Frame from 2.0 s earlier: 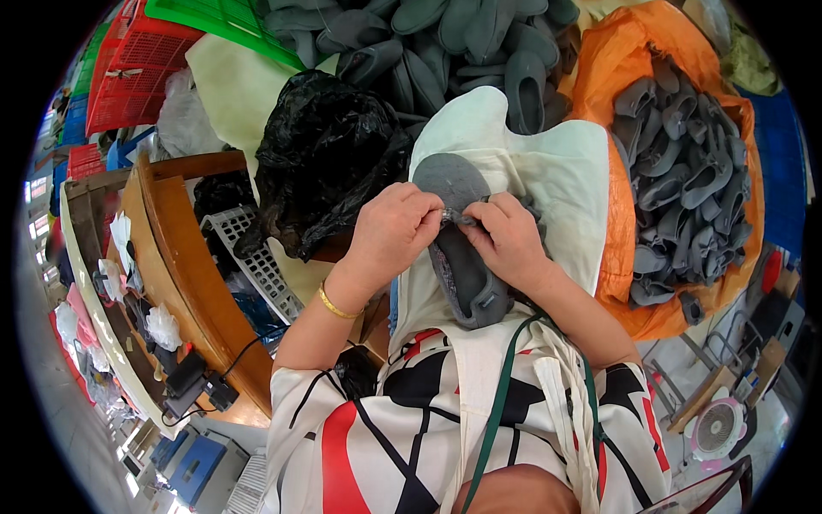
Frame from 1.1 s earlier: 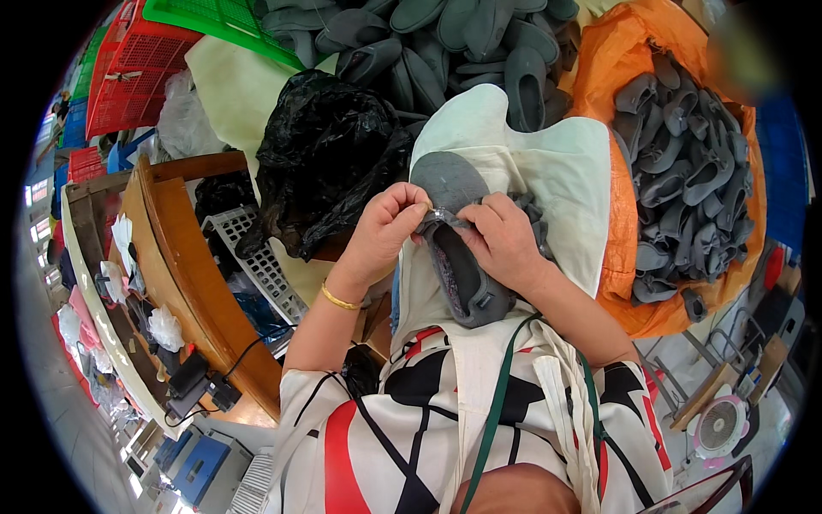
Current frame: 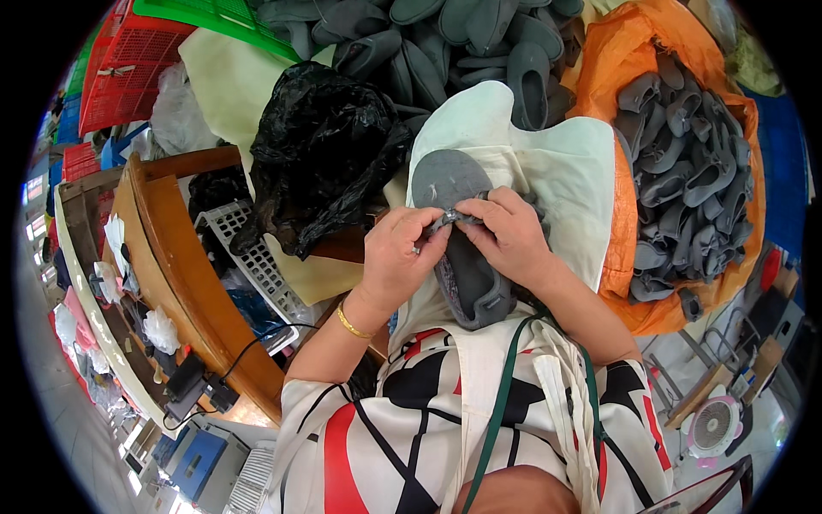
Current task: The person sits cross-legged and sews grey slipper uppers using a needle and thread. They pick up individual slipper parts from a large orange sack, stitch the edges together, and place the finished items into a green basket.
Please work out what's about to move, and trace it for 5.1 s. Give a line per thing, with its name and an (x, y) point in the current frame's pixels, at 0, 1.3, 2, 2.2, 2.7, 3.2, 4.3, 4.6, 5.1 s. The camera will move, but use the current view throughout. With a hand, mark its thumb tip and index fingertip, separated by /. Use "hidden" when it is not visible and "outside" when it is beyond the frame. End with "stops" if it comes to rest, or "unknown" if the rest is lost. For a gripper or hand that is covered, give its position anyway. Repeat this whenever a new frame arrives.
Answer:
sewing needle with thread: (444, 216) (514, 168) (507, 257) (496, 297) (479, 276) (465, 225) (463, 211) (464, 210) (458, 206)
left hand: (445, 231)/(440, 217) (449, 184)/(444, 204) (451, 193)/(442, 203) (470, 213)/(449, 196) (457, 190)/(438, 189) (451, 195)/(442, 202) (451, 197)/(451, 209) (452, 195)/(450, 203) (439, 193)/(444, 199)
right hand: (468, 227)/(465, 210) (526, 164)/(520, 173) (546, 240)/(533, 269) (494, 308)/(504, 310) (486, 291)/(487, 272) (475, 230)/(472, 230) (480, 221)/(477, 213) (479, 221)/(476, 213) (469, 216)/(470, 209)

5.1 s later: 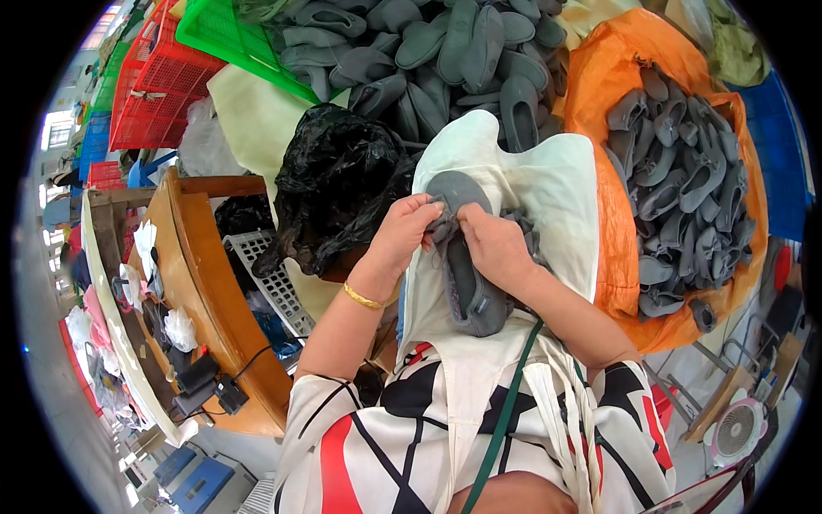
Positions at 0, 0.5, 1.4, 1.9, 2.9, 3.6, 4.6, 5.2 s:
grey slipper with bow: (464, 253) (499, 271) (497, 273) (506, 289) (652, 446) stops
sewing needle with thread: (456, 215) (459, 202) (637, 228) (748, 267) (725, 318) (690, 299) (698, 203) (629, 161)
left hand: (439, 205)/(445, 211) (436, 200)/(438, 209) (440, 190)/(436, 203) (455, 185)/(448, 198) (623, 232)/(613, 236) (689, 301)/(656, 308) (673, 287)/(643, 294) (639, 287)/(613, 296)
right hand: (466, 223)/(467, 217) (464, 216)/(463, 210) (636, 236)/(634, 230) (740, 277)/(747, 268) (726, 323)/(718, 323) (693, 326)/(699, 313) (684, 224)/(684, 222) (611, 183)/(611, 177)

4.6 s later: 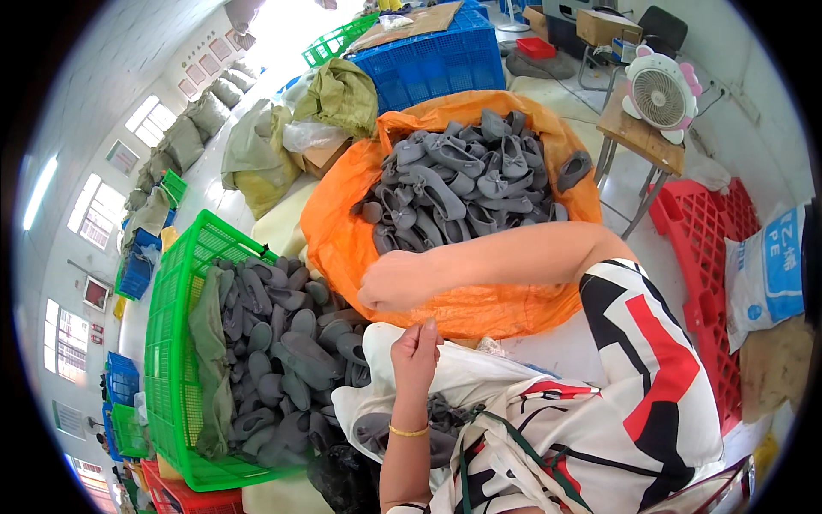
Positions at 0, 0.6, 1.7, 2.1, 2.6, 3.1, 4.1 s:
grey slipper with bow: (385, 436) (385, 436) (346, 451) (351, 448) (360, 444) (353, 448) (348, 455)
sewing needle with thread: (363, 301) (336, 354) (369, 423) (364, 428) (353, 405) (395, 268) (357, 424)
left hand: (429, 321)/(438, 344) (416, 359)/(424, 377) (371, 433)/(367, 435) (372, 431)/(374, 429) (377, 432)/(374, 433) (378, 440)/(370, 435) (389, 436)/(369, 430)
right hand: (383, 309)/(384, 306) (357, 360)/(358, 356) (372, 421)/(372, 418) (368, 426)/(369, 420) (348, 398)/(354, 403) (394, 268)/(396, 273) (348, 410)/(355, 421)

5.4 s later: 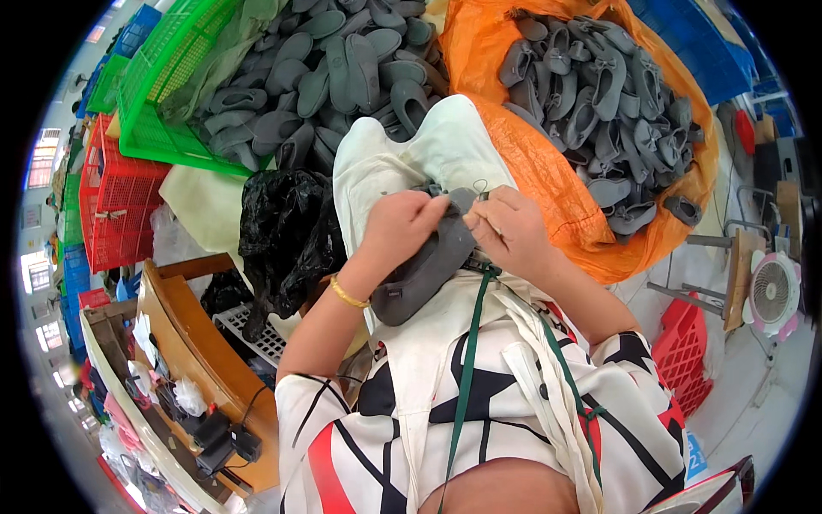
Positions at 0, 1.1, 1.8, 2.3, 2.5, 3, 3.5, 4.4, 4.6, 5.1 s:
sewing needle with thread: (473, 213) (534, 250) (518, 230) (428, 209) (420, 213) (549, 191) (565, 182) (508, 267) (451, 227) (433, 212)
left hand: (444, 214)/(434, 215) (431, 216)/(427, 228) (425, 216)/(423, 225) (421, 211)/(420, 219) (425, 216)/(424, 223) (417, 214)/(416, 220) (434, 218)/(431, 209) (436, 211)/(433, 216) (433, 219)/(429, 225) (427, 211)/(428, 215)
right hand: (468, 223)/(476, 218) (536, 253)/(533, 252) (521, 230)/(518, 231) (443, 215)/(442, 210) (432, 214)/(432, 210) (555, 185)/(553, 189) (572, 184)/(568, 186) (525, 285)/(522, 284) (464, 233)/(463, 230) (445, 215)/(445, 209)

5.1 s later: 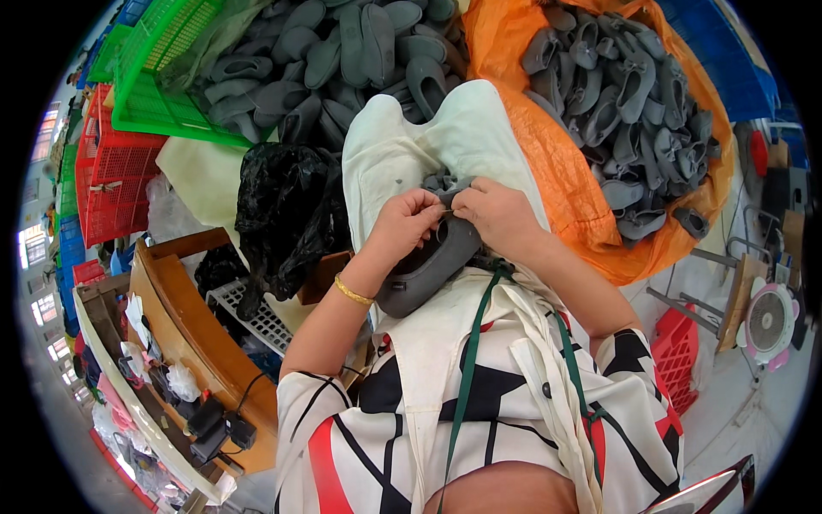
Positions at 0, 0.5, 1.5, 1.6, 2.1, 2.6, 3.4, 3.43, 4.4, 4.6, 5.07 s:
grey slipper with bow: (434, 257) (444, 250) (452, 247) (453, 247) (458, 247) (455, 251) (441, 247) stops
sewing needle with thread: (450, 209) (498, 185) (600, 177) (611, 179) (517, 208) (464, 172) hidden hidden hidden hidden hidden
small scissors on green strap: (488, 263) (488, 263) (488, 263) (488, 263) (488, 263) (488, 263) (481, 241) (479, 236) (458, 206) stops
left hand: (442, 206)/(443, 210) (447, 218)/(445, 222) (456, 213)/(453, 213) (456, 213)/(457, 209) (453, 220)/(457, 214) (455, 218)/(456, 214) (444, 194)/(448, 197) stops
right hand: (463, 213)/(463, 207) (509, 177)/(503, 183) (614, 173)/(608, 177) (632, 178)/(622, 179) (525, 215)/(522, 209) (467, 180)/(470, 171) (484, 241)/(487, 226) (482, 235)/(485, 220) (466, 215)/(482, 211) (466, 215)/(482, 210) (461, 227)/(476, 217)

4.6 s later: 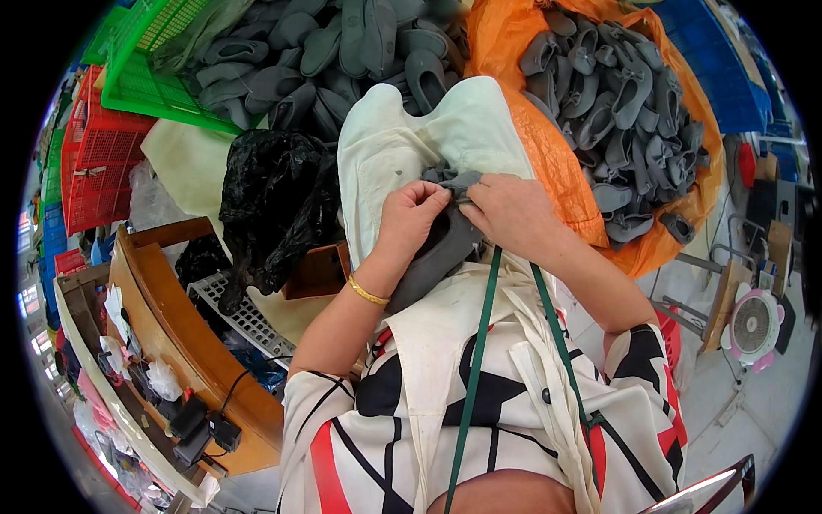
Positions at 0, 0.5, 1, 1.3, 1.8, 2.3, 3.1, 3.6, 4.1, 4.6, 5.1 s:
grey slipper with bow: (438, 244) (437, 245) (447, 236) (449, 234) (433, 228) (442, 228) (441, 238) (433, 246) (424, 233) (674, 84) hidden
sewing needle with thread: hidden hidden (482, 248) (540, 214) (625, 162) (644, 185) hidden hidden (525, 215) (623, 149) (511, 183)
small scissors on green strap: (460, 200) (458, 202) (473, 261) stops
left hand: (446, 193)/(448, 197) (444, 190)/(447, 194) (442, 186)/(443, 191) (448, 187)/(448, 192) (436, 200)/(432, 199) (451, 241)/(437, 238) (456, 255)/(461, 232) (441, 257)/(446, 233) (435, 254)/(441, 239) (409, 195)/(409, 190) (430, 178)/(416, 171)
right hand: (469, 209)/(484, 206) (464, 221)/(479, 213) (487, 257)/(496, 252) (508, 217)/(508, 214) (632, 167)/(632, 169) (637, 191)/(638, 192) (482, 233)/(498, 230) (475, 245)/(494, 242) (470, 258)/(475, 241) (645, 149)/(625, 143) (519, 178)/(510, 189)

